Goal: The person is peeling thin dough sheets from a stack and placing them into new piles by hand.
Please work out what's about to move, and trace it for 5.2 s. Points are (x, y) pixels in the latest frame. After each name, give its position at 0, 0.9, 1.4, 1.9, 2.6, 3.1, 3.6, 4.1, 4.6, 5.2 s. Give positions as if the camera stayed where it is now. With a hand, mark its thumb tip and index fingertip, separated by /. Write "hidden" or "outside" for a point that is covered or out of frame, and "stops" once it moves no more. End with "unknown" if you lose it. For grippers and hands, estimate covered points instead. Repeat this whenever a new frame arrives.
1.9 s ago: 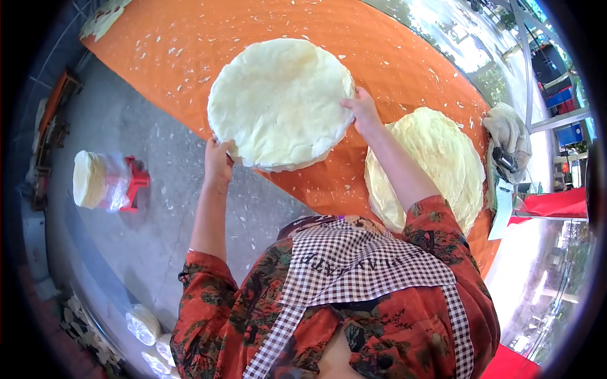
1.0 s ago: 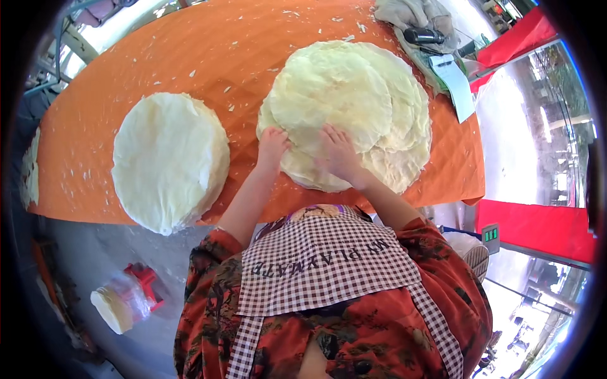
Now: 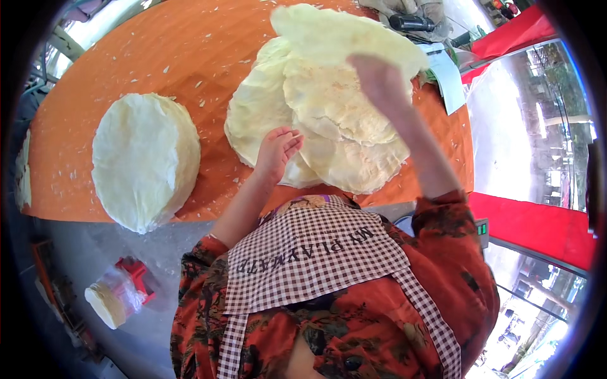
bunch of thin yellowish dough sheets: (346, 40) (333, 74) (411, 27) (346, 67) (352, 72) (384, 22) (360, 76) (360, 81) (393, 28) (362, 80)
left hand: (290, 134)/(291, 129) (324, 105)/(318, 90) (306, 114)/(305, 108) (305, 106)/(298, 102) (318, 104)/(321, 101) (322, 123)/(317, 114) (314, 113)/(312, 111) (322, 112)/(323, 104) (322, 126)/(319, 120) (333, 124)/(333, 119)
right hand: (360, 69)/(352, 63) (305, 86)/(315, 80) (421, 12)/(416, 7) (356, 109)/(353, 108) (345, 124)/(349, 100) (420, 46)/(409, 36) (373, 118)/(368, 111) (351, 127)/(357, 109) (420, 66)/(412, 58) (374, 123)/(366, 112)

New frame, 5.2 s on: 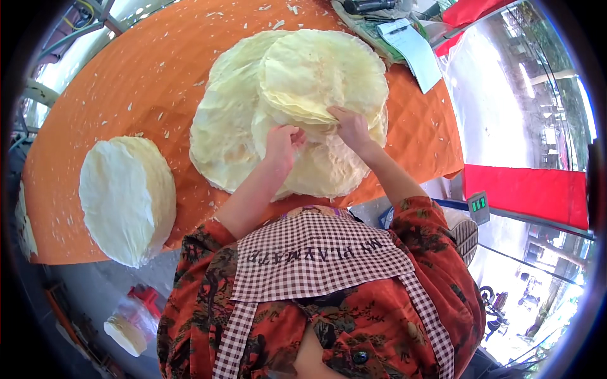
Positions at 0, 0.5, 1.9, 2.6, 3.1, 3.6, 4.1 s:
left hand: (295, 130)/(295, 124) (300, 125)/(301, 121) (290, 123)/(292, 121) (295, 118)/(300, 115) (303, 125)/(304, 114) (301, 121)/(305, 113) (301, 119)/(306, 114)
right hand: (340, 119)/(330, 109) (333, 128)/(329, 109) (327, 137)/(328, 114) (332, 125)/(330, 110) (331, 124)/(326, 109) (331, 121)/(327, 111) (323, 131)/(327, 110)

